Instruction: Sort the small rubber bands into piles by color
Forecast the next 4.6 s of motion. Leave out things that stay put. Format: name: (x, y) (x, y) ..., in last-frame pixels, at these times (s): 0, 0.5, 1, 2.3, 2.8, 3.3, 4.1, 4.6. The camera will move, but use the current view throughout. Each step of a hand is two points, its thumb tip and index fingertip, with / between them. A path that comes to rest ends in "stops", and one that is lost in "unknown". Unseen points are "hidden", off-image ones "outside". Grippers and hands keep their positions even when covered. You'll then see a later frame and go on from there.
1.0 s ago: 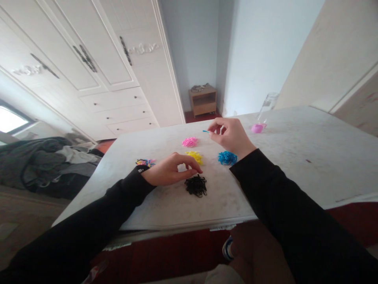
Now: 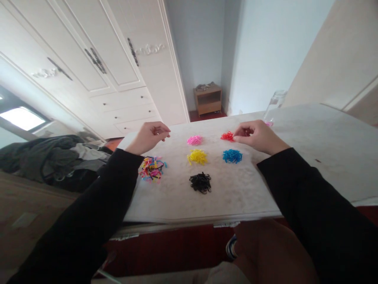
pink rubber band: hidden hidden hidden hidden (163, 155) (171, 155) (171, 161) (171, 161)
left hand: (170, 136)/(168, 135) (166, 152)/(163, 154) (160, 165)/(160, 162) (160, 160)/(162, 158) (160, 157)/(162, 156) (171, 159)/(168, 156) (174, 157)/(175, 154) (166, 165)/(164, 164)
right hand: (232, 140)/(235, 141) (235, 133)/(236, 135) (233, 135)/(235, 137) (232, 136)/(235, 139) stops

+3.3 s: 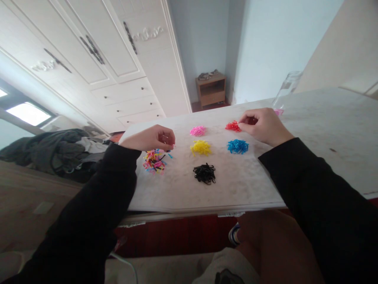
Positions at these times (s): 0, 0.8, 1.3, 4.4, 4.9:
left hand: (174, 150)/(171, 147) (177, 148)/(177, 145) (169, 156)/(167, 155) (177, 151)/(174, 153) (177, 151)/(175, 152)

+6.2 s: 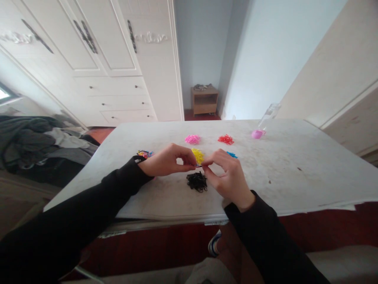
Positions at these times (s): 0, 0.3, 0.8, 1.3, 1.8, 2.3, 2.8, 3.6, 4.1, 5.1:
blue rubber band: (197, 166) (195, 162) (196, 164) (199, 171) (234, 160) hidden hidden hidden hidden hidden
pink rubber band: (198, 168) (196, 164) (198, 168) (197, 171) (197, 164) (199, 164) (185, 141) hidden hidden hidden
left hand: (196, 169)/(195, 169) (196, 165)/(193, 163) (196, 168)/(195, 163) (197, 172)/(199, 166) (198, 168)/(197, 163) (199, 166)/(197, 164) (185, 142)/(184, 142) (183, 144)/(184, 140) (164, 144)/(160, 146) (153, 150)/(154, 148)
right hand: (207, 165)/(204, 170) (208, 170)/(205, 173) (203, 170)/(201, 169) (202, 170)/(201, 175) (239, 159)/(238, 164) (236, 160)/(235, 164) (234, 162)/(234, 167) (233, 163)/(234, 169) stops

